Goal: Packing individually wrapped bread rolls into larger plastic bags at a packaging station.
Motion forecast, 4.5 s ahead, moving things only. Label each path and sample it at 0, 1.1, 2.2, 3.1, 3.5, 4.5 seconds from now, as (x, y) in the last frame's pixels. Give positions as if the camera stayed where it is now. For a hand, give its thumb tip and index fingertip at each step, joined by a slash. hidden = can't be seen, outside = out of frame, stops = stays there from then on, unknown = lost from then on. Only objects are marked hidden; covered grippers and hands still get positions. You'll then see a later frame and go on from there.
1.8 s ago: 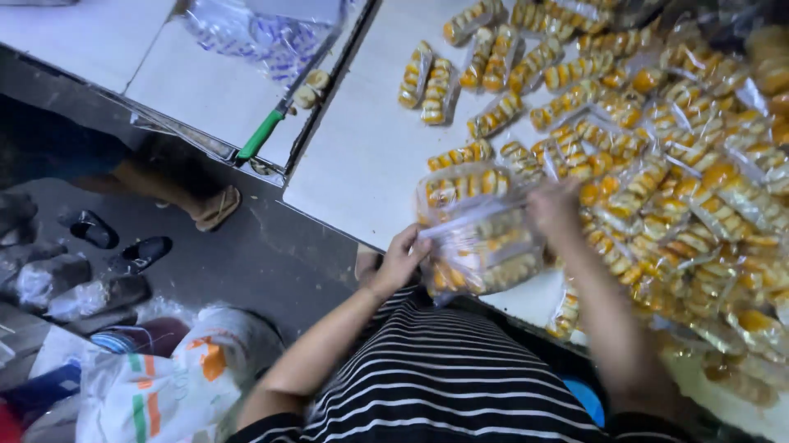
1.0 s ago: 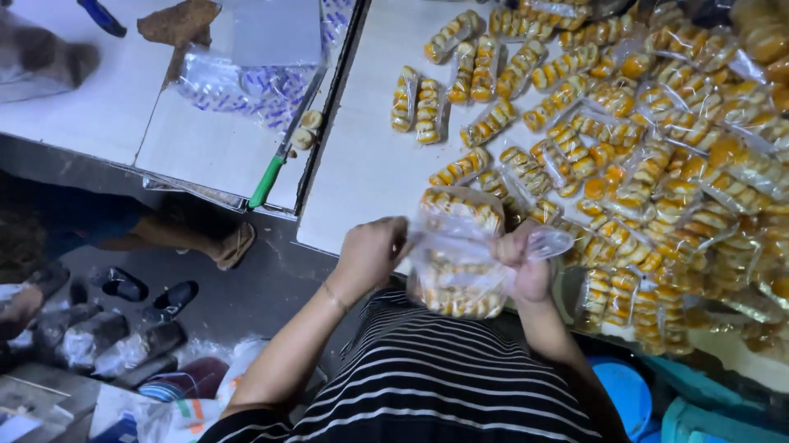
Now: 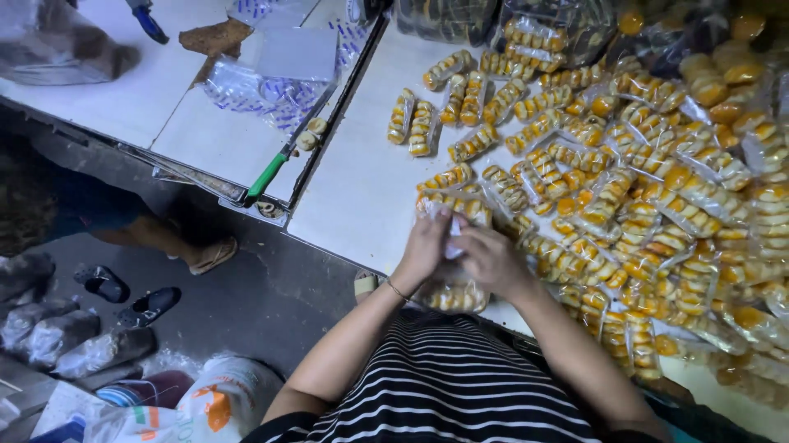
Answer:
clear plastic bag of wrapped rolls: (452, 252) (447, 228) (445, 252) (391, 202) (366, 22) (377, 50)
left hand: (457, 210)/(460, 228) (439, 227)/(441, 239) (454, 255)/(451, 243) (396, 161)/(405, 152) outside (682, 232)/(699, 236)
right hand: (448, 250)/(451, 235) (444, 255)/(438, 230) (476, 245)/(472, 251) (456, 250)/(448, 230) (487, 304)/(478, 297) outside

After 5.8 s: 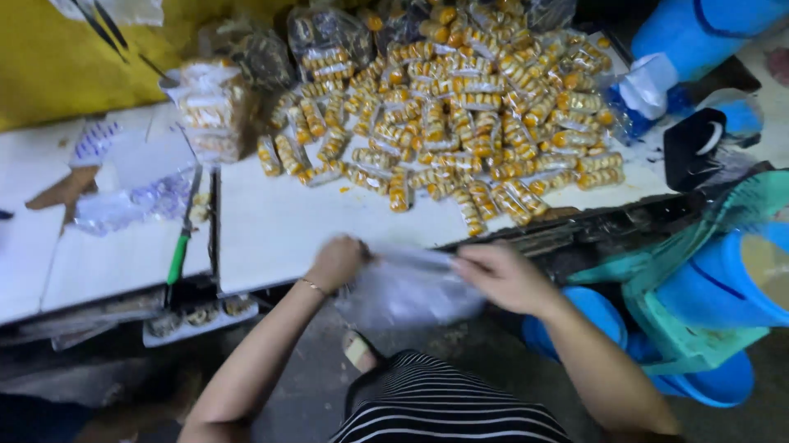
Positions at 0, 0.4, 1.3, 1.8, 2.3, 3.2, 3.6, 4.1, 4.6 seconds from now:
translucent plastic bag with handles: (407, 289) (512, 303) (364, 262) (373, 245) (356, 234) (350, 223) (350, 223) (344, 211) (349, 214)
wrapped pack of bread rolls: (399, 191) (399, 191) (399, 191) (396, 189) (370, 217) (351, 211) stops
wrapped pack of bread rolls: (374, 159) (374, 159) (374, 159) (374, 159) (374, 159) (362, 162) (341, 216) hidden hidden
wrapped pack of bread rolls: (322, 174) (322, 174) (322, 174) (322, 174) (322, 174) (322, 174) (320, 175) (332, 206) hidden
wrapped pack of bread rolls: hidden hidden hidden hidden (389, 150) (389, 150) (389, 150) (389, 150) (330, 177)
left hand: (380, 258)/(372, 264) (466, 328)/(463, 299) (319, 267)/(318, 261) (322, 241)/(327, 235) (309, 217)/(318, 211) (311, 211)/(320, 196) (305, 213)/(325, 202) (304, 194)/(323, 183) (302, 189)/(315, 183)
right hand: (471, 264)/(473, 267) (545, 329)/(562, 325) (413, 260)/(406, 252) (389, 190)/(404, 190) (370, 220)/(366, 217) (348, 164)/(350, 154) (318, 188)/(307, 180) (330, 210)/(325, 204) (335, 173)/(337, 169)

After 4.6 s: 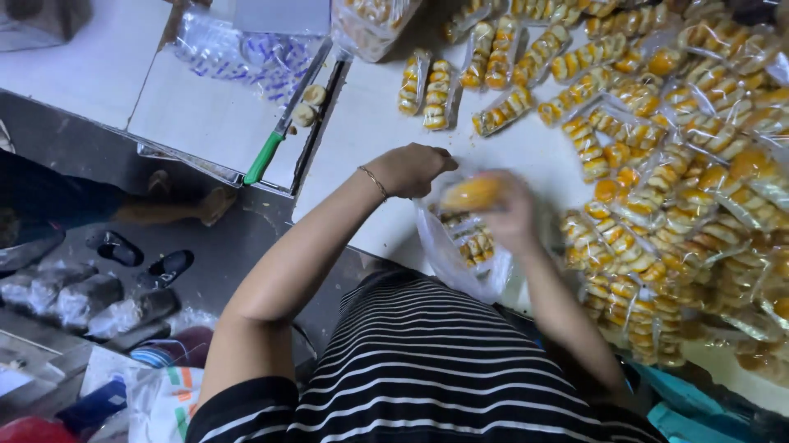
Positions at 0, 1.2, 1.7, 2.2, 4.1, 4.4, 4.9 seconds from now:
translucent plastic bag with handles: (462, 244) (444, 223) (454, 225) (454, 239) (457, 225) (457, 223) (452, 210)
wrapped pack of bread rolls: hidden (588, 235) (627, 251) (337, 210) (296, 197) stops
left hand: (431, 177)/(450, 173) (412, 173)/(451, 166) (422, 173)/(459, 161) (441, 169)/(460, 160) (439, 166)/(476, 162) (435, 161)/(468, 156) (426, 145)/(466, 144)
right hand: (481, 189)/(488, 186) (563, 243)/(580, 214) (548, 269)/(542, 239) (465, 216)/(467, 197) (453, 211)/(442, 197) (556, 153)/(580, 128) (441, 189)/(433, 174)

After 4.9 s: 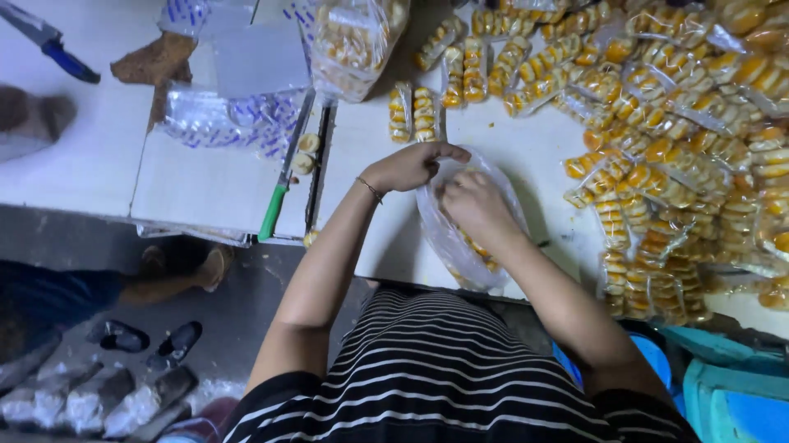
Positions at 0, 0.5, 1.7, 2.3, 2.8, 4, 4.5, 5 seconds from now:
translucent plastic bag with handles: (471, 221) (444, 233) (488, 218) (482, 215) (491, 215) (485, 205) (474, 216) (502, 229)
wrapped pack of bread rolls: (401, 112) (401, 112) (401, 112) (401, 112) (401, 112) (371, 118) (558, 103) (522, 241)
wrapped pack of bread rolls: (425, 114) (425, 114) (425, 114) (425, 114) (425, 114) (395, 118) (541, 140) (561, 247)
wrapped pack of bread rolls: (452, 76) (444, 72) (464, 203) hidden hidden hidden hidden hidden
wrapped pack of bread rolls: hidden hidden (611, 156) (535, 159) hidden hidden hidden hidden
left hand: (433, 168)/(470, 158) (430, 192)/(458, 181) (444, 176)/(482, 151) (441, 174)/(473, 156) (447, 166)/(486, 144) (430, 188)/(449, 172) (440, 167)/(474, 153) (486, 217)/(514, 179)
right hand: (451, 204)/(441, 192) (426, 80)/(471, 53) (471, 213)/(448, 202) (518, 165)/(531, 144) (580, 156)/(577, 137) (359, 101)/(401, 93) (552, 124)/(553, 103) (622, 208)/(605, 195)

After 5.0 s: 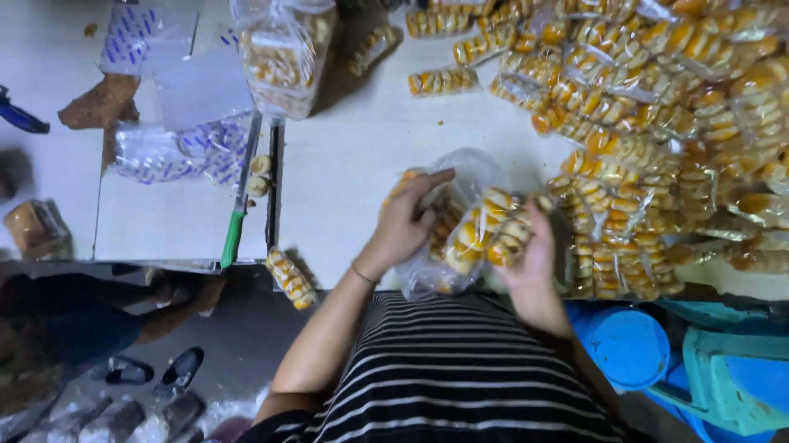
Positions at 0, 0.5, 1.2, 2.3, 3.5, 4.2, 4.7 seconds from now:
translucent plastic bag with handles: (450, 224) (422, 226) (414, 215) (438, 238) (425, 221) (440, 225) (418, 222)
wrapped pack of bread rolls: (475, 234) (405, 207) hidden hidden hidden hidden hidden
wrapped pack of bread rolls: hidden (573, 264) (461, 211) (449, 253) hidden hidden hidden
wrapped pack of bread rolls: hidden hidden hidden hidden (567, 247) (605, 251) (388, 175)
left hand: (432, 214)/(456, 172) (374, 179)/(417, 150) (378, 186)/(405, 165) (376, 183)/(415, 164) (359, 180)/(411, 151) (381, 185)/(427, 143) (352, 169)/(397, 133)
right hand: (567, 189)/(551, 178) (412, 241)/(399, 220) (465, 232)/(462, 193) (484, 245)/(471, 237) (550, 246)/(586, 242) (577, 250)/(603, 239) (377, 188)/(383, 194)

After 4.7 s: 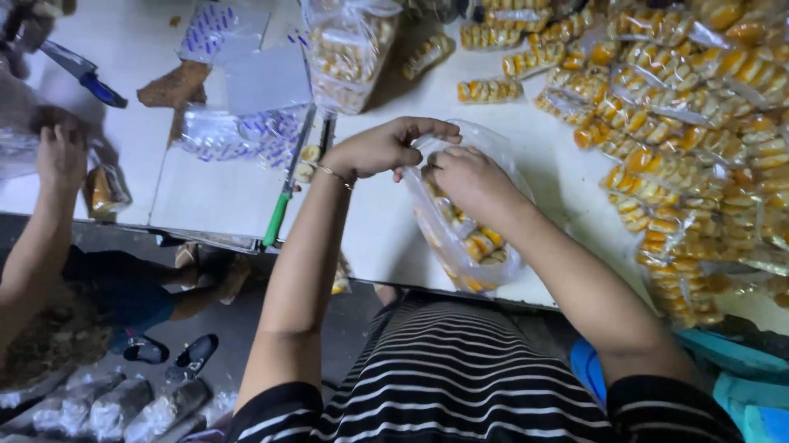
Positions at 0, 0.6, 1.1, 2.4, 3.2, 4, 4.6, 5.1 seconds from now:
translucent plastic bag with handles: (469, 215) (480, 226) (487, 237) (483, 230) (476, 236) (489, 236) (469, 231) (469, 228)
left hand: (414, 160)/(458, 132) (491, 166)/(530, 139) (424, 268)/(427, 261) (465, 226)/(486, 206) (475, 202)/(466, 215) (495, 229)/(499, 243) (482, 249)/(487, 244) (445, 163)/(450, 159)
right hand: (430, 183)/(435, 190) (456, 238)/(480, 202) (550, 206)/(564, 202) (502, 207)/(500, 201) (485, 224)/(482, 189) (516, 230)/(508, 222) (498, 253)/(489, 255) (495, 245)/(495, 238)

